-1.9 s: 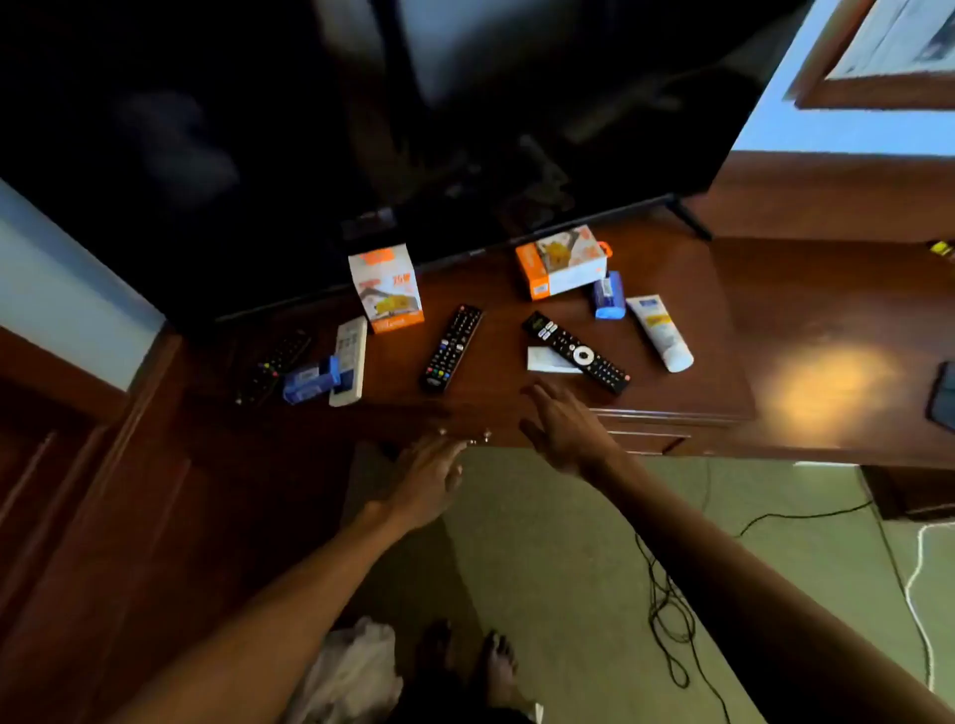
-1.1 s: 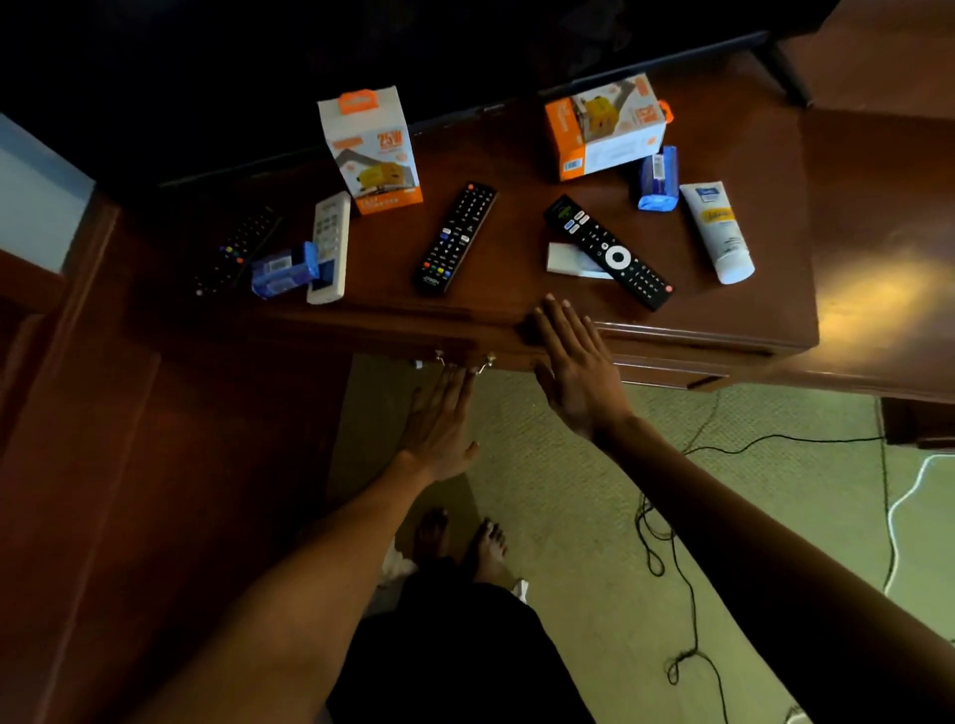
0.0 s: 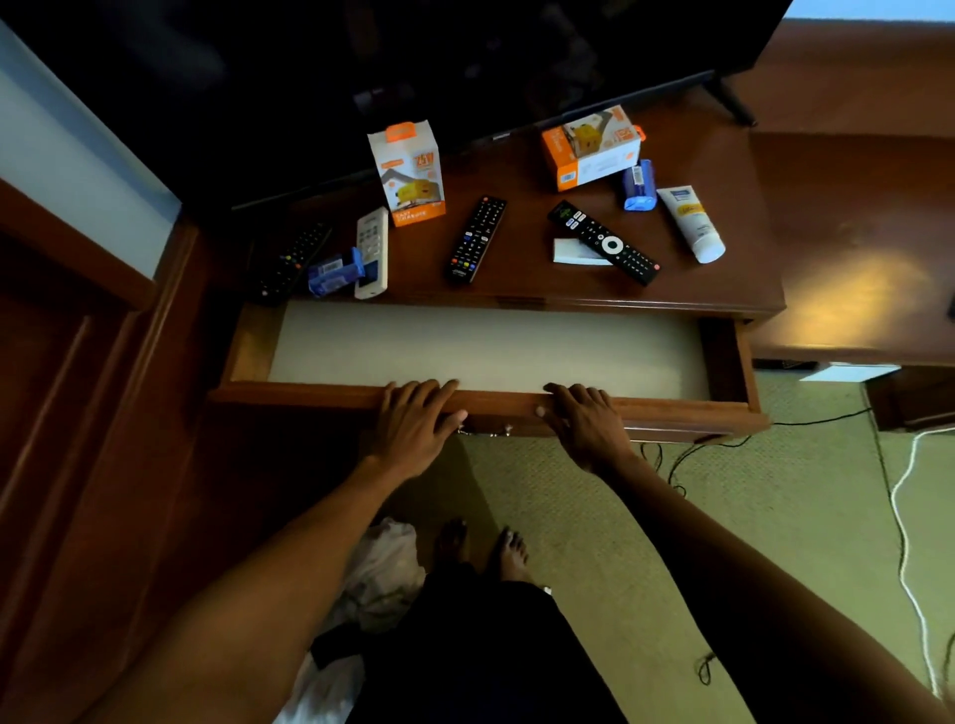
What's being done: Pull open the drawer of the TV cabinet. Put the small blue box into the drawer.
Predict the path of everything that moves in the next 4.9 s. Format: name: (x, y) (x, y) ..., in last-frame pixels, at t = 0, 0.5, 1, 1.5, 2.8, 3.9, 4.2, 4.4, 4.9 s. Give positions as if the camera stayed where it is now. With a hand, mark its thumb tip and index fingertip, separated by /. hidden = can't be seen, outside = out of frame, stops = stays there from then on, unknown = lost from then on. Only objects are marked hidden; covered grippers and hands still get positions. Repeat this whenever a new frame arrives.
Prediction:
wooden drawer: (492, 406) (485, 457) (491, 487) stops
small blue box: (336, 273) (336, 273) (336, 273) (348, 269) (566, 153) (327, 373) (325, 393) (316, 407) (270, 418)
small blue box: (639, 185) (639, 185) (639, 185) (639, 185) (653, 181) (386, 376) (362, 395) (345, 398) (306, 415)
left hand: (461, 411)/(453, 381) (457, 482)/(449, 444) (398, 374)/(399, 353) (336, 288)/(341, 240) (579, 163)/(567, 120) (333, 377)/(320, 348) (328, 403)/(325, 372) (305, 411)/(316, 379) (257, 400)/(271, 391)
right hand: (541, 408)/(550, 389) (546, 479)/(548, 459) (500, 372)/(505, 370) (446, 259)/(448, 261) (645, 204)/(665, 152) (375, 407)/(392, 342) (354, 425)/(367, 366) (343, 436)/(354, 377) (320, 433)/(318, 394)

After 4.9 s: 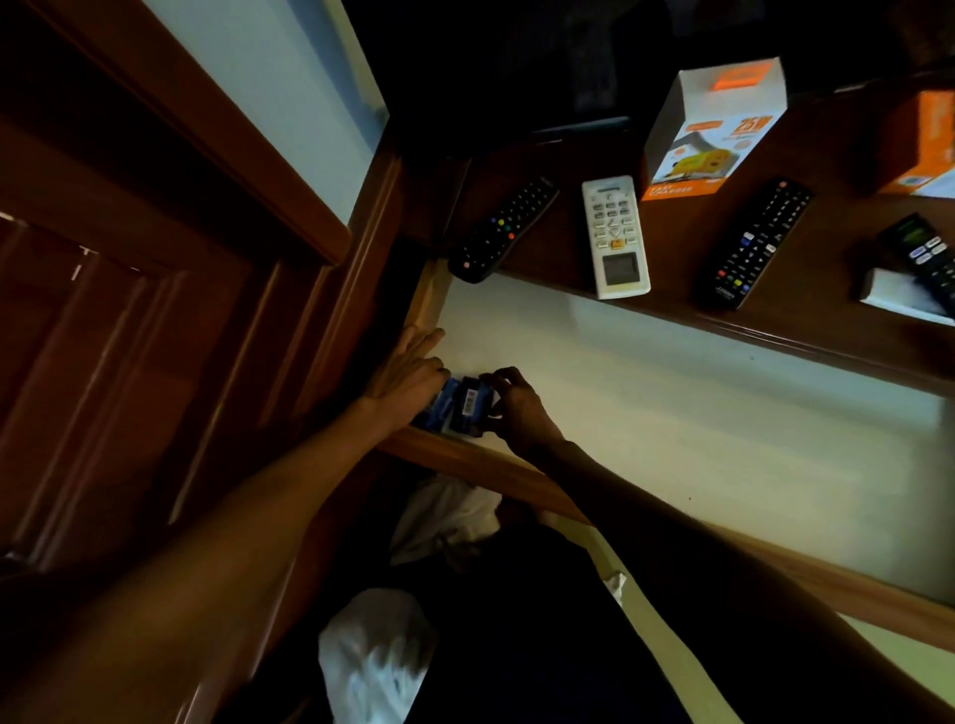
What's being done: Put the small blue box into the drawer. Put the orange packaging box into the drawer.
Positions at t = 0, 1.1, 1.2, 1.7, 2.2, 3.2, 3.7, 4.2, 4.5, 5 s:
orange and white box: (713, 130) (713, 130) (713, 130) (720, 139) (923, 65) (690, 223) (523, 389) (510, 406) stops
orange and white box: (922, 146) (922, 146) (922, 146) (946, 145) (917, 156) (817, 243) (619, 403) (582, 413) (568, 424) (566, 423)
left hand: (429, 382)/(440, 370) (643, 229)/(640, 186) (698, 197)/(696, 119) (740, 168)/(743, 102) outside (718, 184)/(727, 75) (530, 379)/(539, 323) (517, 385)/(533, 352) (511, 403)/(528, 364) (504, 395)/(528, 355)
right hand: (485, 429)/(486, 381) (667, 338)/(688, 314) (749, 306)/(771, 284) outside outside (931, 255)/outside (646, 412)/(666, 342) (609, 413)/(624, 362) (583, 422)/(590, 383) (570, 425)/(602, 370)

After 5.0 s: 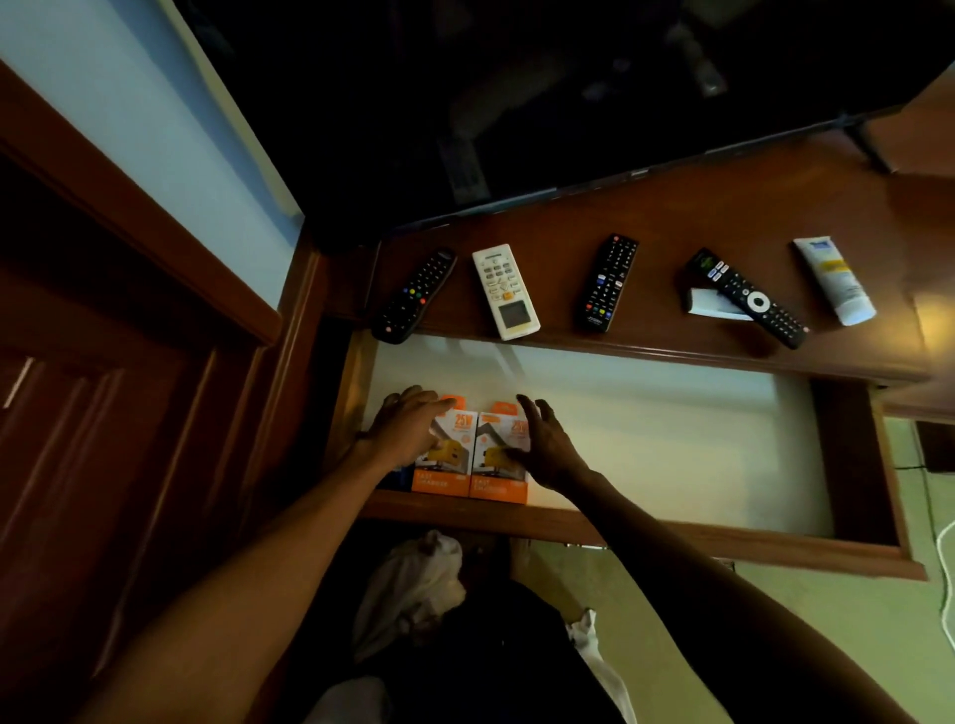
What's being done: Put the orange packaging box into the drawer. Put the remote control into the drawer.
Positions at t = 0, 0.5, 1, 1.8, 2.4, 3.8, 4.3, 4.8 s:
rounded black remote: (415, 296) (427, 282) (469, 329) (576, 422) (562, 452) (593, 446) stops
white remote with display: (506, 291) (499, 282) (535, 326) (635, 428) (615, 444) (593, 467) stops
black remote with colored buttons: (607, 282) (607, 282) (607, 282) (607, 282) (607, 282) (624, 267) (645, 318) (655, 445)
black remote with white ring: (749, 297) (749, 297) (749, 297) (749, 297) (749, 297) (735, 288) (743, 299) (732, 433)
left hand: (440, 437)/(455, 399) (438, 307)/(418, 263) (480, 351)/(467, 305) (591, 442)/(574, 403) (562, 454)/(578, 400) (647, 278)/(631, 227) (671, 308)/(670, 251) (680, 440)/(685, 384)
right hand: (501, 452)/(520, 400) (487, 308)/(516, 259) (538, 365)/(555, 311) (641, 464)/(646, 421) (625, 470)/(617, 415) (729, 299)/(745, 256) (746, 309)/(750, 261) (736, 449)/(737, 409)

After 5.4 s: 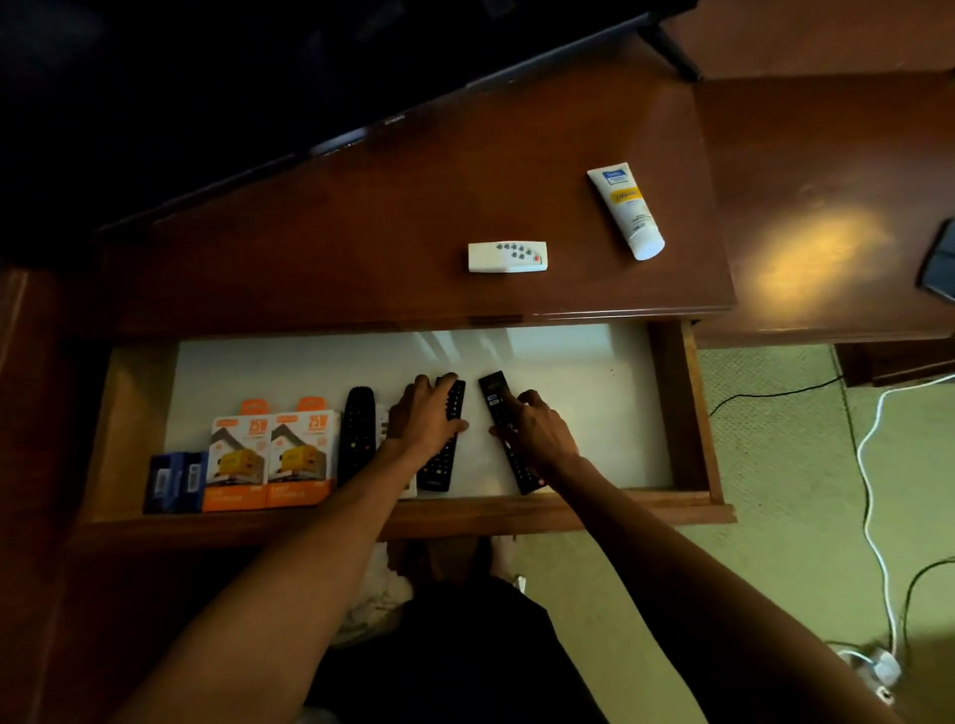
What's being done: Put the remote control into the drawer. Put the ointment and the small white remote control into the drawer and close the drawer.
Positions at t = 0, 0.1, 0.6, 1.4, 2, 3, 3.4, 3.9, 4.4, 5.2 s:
wooden drawer: (418, 517) (418, 517) (418, 517) (418, 517) (418, 517) (418, 517) (418, 517) (418, 517) (400, 523) (397, 470)
black remote with white ring: (512, 431) (509, 432) (462, 435) stops
small white remote: (507, 257) (507, 257) (507, 257) (507, 257) (523, 240) (511, 399) (499, 421) (493, 452) (443, 475) (443, 475)
white ointment tube: (627, 210) (627, 210) (627, 210) (627, 210) (623, 192) (570, 413) (560, 406) (542, 453) (434, 489) (434, 489)
left hand: (467, 421)/(452, 374) (461, 422)/(446, 372) (435, 443)/(431, 382) (499, 280)/(506, 244) (526, 254)/(543, 212) (523, 407)/(513, 378) (513, 417)/(492, 394) (494, 457)/(486, 425) (416, 514)/(411, 467) (328, 501)/(338, 417)
right hand: (496, 430)/(501, 385) (502, 434)/(500, 385) (479, 474)/(470, 392) (568, 293)/(578, 284) (619, 230)/(627, 180) (574, 438)/(562, 401) (546, 445)/(550, 399) (531, 486)/(521, 430) (494, 526)/(506, 466) (478, 501)/(474, 414)

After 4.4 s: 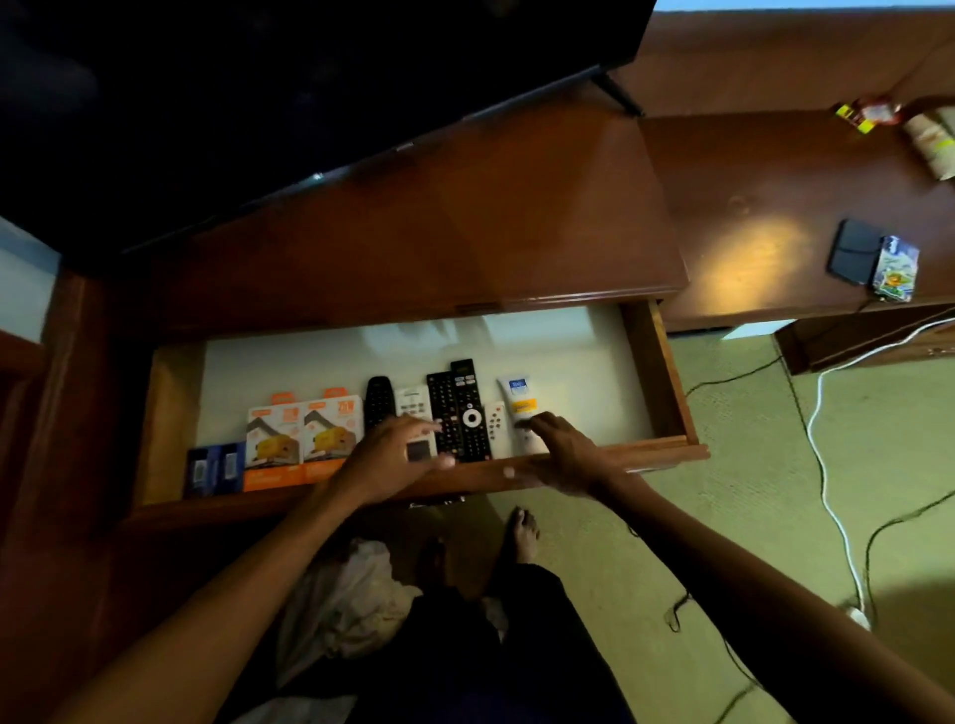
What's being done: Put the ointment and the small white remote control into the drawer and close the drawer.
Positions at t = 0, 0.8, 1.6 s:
wooden drawer: (430, 484) (419, 439) (414, 332)
left hand: (452, 460)/(440, 429) (370, 461)/(374, 390) (362, 337)/(354, 280)
right hand: (515, 471)/(519, 425) (499, 453)/(489, 382) (489, 318)/(493, 260)

